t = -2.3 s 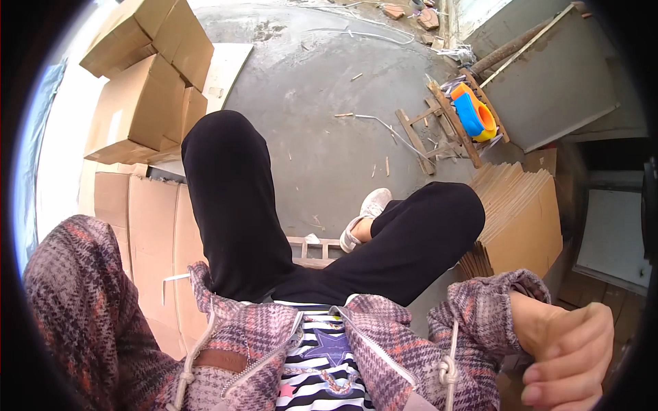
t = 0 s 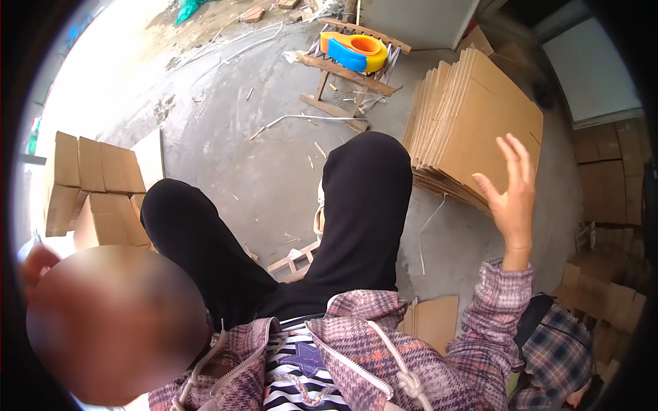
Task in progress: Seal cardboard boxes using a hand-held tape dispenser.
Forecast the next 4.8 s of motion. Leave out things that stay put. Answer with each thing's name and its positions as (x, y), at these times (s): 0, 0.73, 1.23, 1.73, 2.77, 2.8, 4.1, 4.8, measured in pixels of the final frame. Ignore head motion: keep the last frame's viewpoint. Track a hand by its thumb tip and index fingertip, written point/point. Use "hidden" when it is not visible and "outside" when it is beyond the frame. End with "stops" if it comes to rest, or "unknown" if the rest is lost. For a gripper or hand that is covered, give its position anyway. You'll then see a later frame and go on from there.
small brown cardboard box: (491, 123) (491, 136) (460, 72) (195, 142) (251, 162) (252, 162) (242, 168) (240, 169)
left hand: (60, 307)/(31, 220) (450, 155)/(439, 143) (418, 128)/(407, 72) (209, 217)/(189, 191) (255, 199)/(250, 198) (253, 199)/(248, 198) (191, 178)/(186, 178) (208, 175)/(190, 167)
right hand: (480, 177)/(506, 144) (525, 184)/(528, 185) (522, 146)/(515, 140) (439, 160)/(435, 157) (241, 164)/(265, 142) (241, 164)/(265, 143) (279, 139)/(282, 127) (255, 171)/(274, 155)

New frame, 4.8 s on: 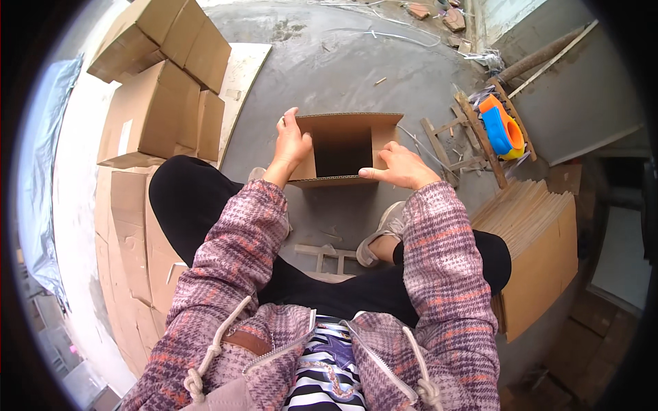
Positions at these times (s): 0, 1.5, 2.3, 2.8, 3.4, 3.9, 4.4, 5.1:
small brown cardboard box: (342, 149) (340, 160) (347, 164) (350, 166) (349, 170) (351, 167) (354, 166) (337, 176)
blue and orange tape dispenser: (501, 128) (501, 128) (501, 128) (501, 128) (501, 128) (501, 128) (500, 120) (348, 120)
left hand: (307, 131)/(294, 110) (300, 206)/(314, 168) (346, 230)/(341, 184) (349, 230)/(348, 191) (361, 206)/(352, 167) (362, 201)/(353, 162) (366, 199)/(356, 162) (373, 201)/(363, 163)
right hand: (364, 167)/(383, 161) (370, 132)/(380, 110) (352, 115)/(351, 105) (354, 120)/(359, 114) (353, 118)/(364, 121) (449, 85)/(461, 87) (494, 125)/(510, 128) (354, 125)/(368, 132)

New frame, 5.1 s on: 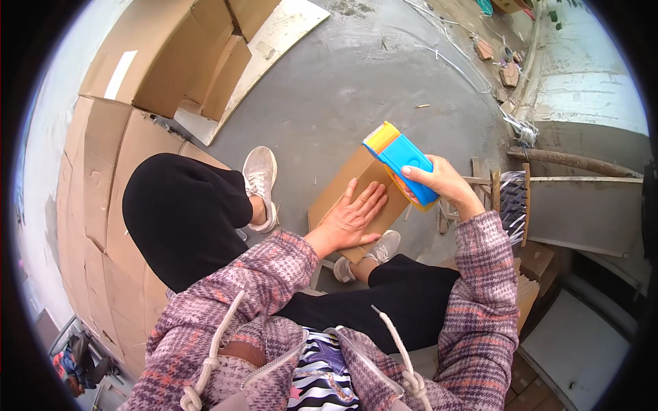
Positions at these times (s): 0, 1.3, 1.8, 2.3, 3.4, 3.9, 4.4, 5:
small brown cardboard box: (358, 203) (351, 200) (351, 200) (350, 193) (355, 189) (353, 185) (360, 193) (362, 200)
blue and orange tape dispenser: (403, 164) (398, 161) (393, 161) (392, 162) (410, 183) (415, 187) (415, 187) (411, 181)
left hand: (379, 235)/(384, 195) (382, 133)/(382, 144) (376, 141)/(379, 151) (375, 151)/(377, 160) (366, 159)/(366, 160) (380, 174)/(386, 156) (378, 190)/(376, 155) (349, 266)/(380, 238)
right hand: (404, 168)/(407, 174) (407, 173)/(413, 176) (402, 166)/(410, 178) (399, 164)/(413, 181) (419, 186)/(427, 199) (421, 188)/(429, 202) (418, 185)/(424, 200) (407, 175)/(414, 186)

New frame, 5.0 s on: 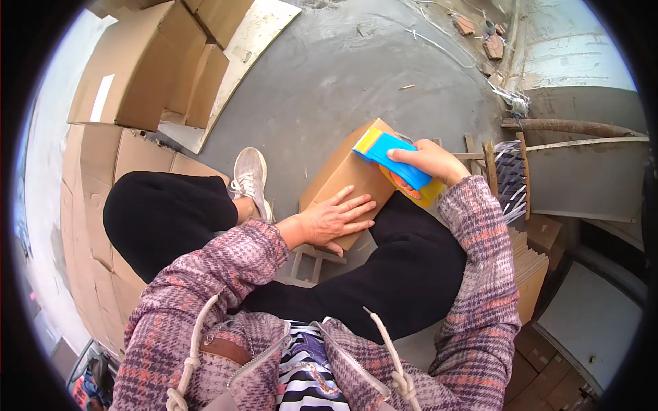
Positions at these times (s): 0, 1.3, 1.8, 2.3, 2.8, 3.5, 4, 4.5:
small brown cardboard box: (350, 187) hidden (359, 182) (361, 183) (360, 182) (358, 181) (362, 182) (342, 185)
blue and orange tape dispenser: (396, 161) (394, 163) (419, 185) (426, 197) (416, 198) (402, 193) (427, 165) (413, 158)
right hand: (391, 155)/(402, 166) (385, 154)/(394, 167) (418, 179)/(422, 194) (423, 191)/(428, 204) (420, 197)/(418, 201) (397, 185)/(406, 191) (418, 162)/(427, 168) (401, 153)/(406, 165)

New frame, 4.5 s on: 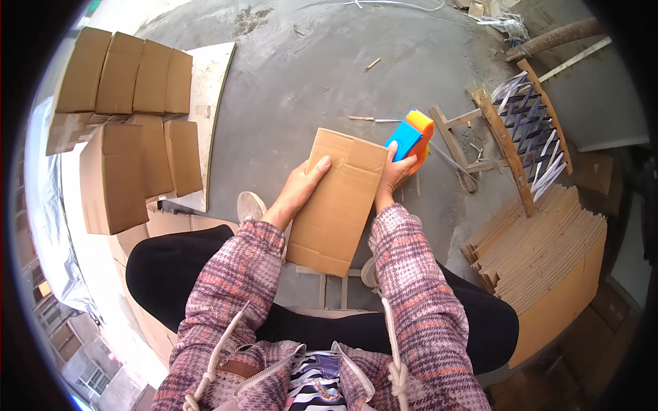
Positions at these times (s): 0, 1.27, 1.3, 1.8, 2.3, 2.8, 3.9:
small brown cardboard box: (335, 201) (327, 204) (327, 204) (327, 204) (348, 194) (316, 216) (333, 209)
blue and orange tape dispenser: (410, 141) (362, 232) (361, 231) (361, 228) (364, 227) (361, 217) (405, 241)
left hand: (328, 159)/(328, 163) (287, 196)/(292, 203) (283, 193)/(288, 200) (301, 197)/(305, 199) (317, 204)/(317, 204) (308, 249)/(307, 242) (342, 265)/(362, 264)
right hand: (393, 141)/(408, 151) (330, 259)/(365, 249) (330, 257)/(366, 249) (326, 244)/(366, 238) (325, 236)/(365, 236) (327, 227)/(366, 226) (387, 256)/(406, 247)

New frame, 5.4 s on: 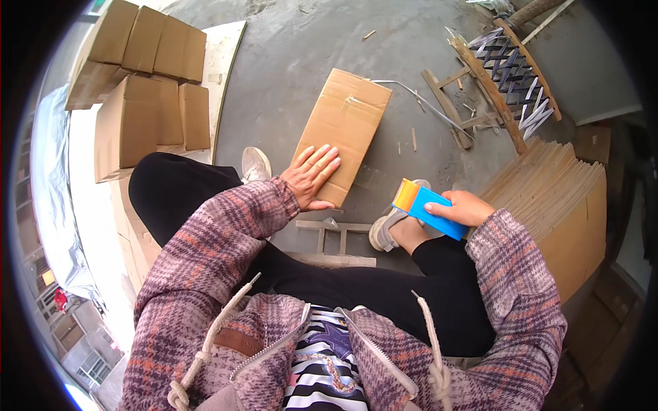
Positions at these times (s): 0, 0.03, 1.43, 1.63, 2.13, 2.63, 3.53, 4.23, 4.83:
small brown cardboard box: (340, 137) (341, 137) (341, 135) (341, 137) (338, 137) (322, 129) (336, 117) stops
blue and orange tape dispenser: (430, 209) (431, 209) (516, 66) (503, 76) (510, 87) (510, 87) (505, 83) (390, 115) (329, 115)
left hand: (332, 205)/(336, 158) (332, 205)/(336, 158) (324, 156)/(305, 131) (321, 151)/(313, 136) (311, 144)/(315, 144) (340, 164)/(335, 162) (292, 111)/(271, 100) (322, 87)/(344, 82) (248, 114)/(253, 120)
right hand: (426, 207)/(439, 206) (426, 207)/(441, 206) (497, 53)/(522, 71) (492, 69)/(517, 80) (377, 137)/(360, 131) (334, 89)/(337, 100) (496, 75)/(523, 88) (397, 139)/(415, 111) (314, 119)/(351, 108)

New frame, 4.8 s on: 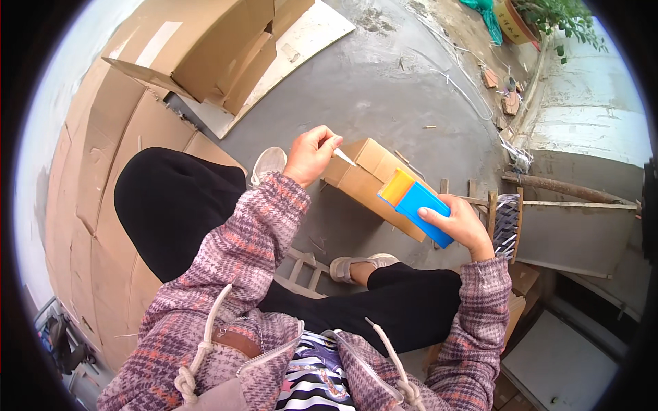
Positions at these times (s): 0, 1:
blue and orange tape dispenser: (417, 207) (400, 194)
left hand: (339, 139)/(336, 146) (350, 154)/(346, 160)
right hand: (419, 210)/(427, 207) (396, 188)/(418, 198)

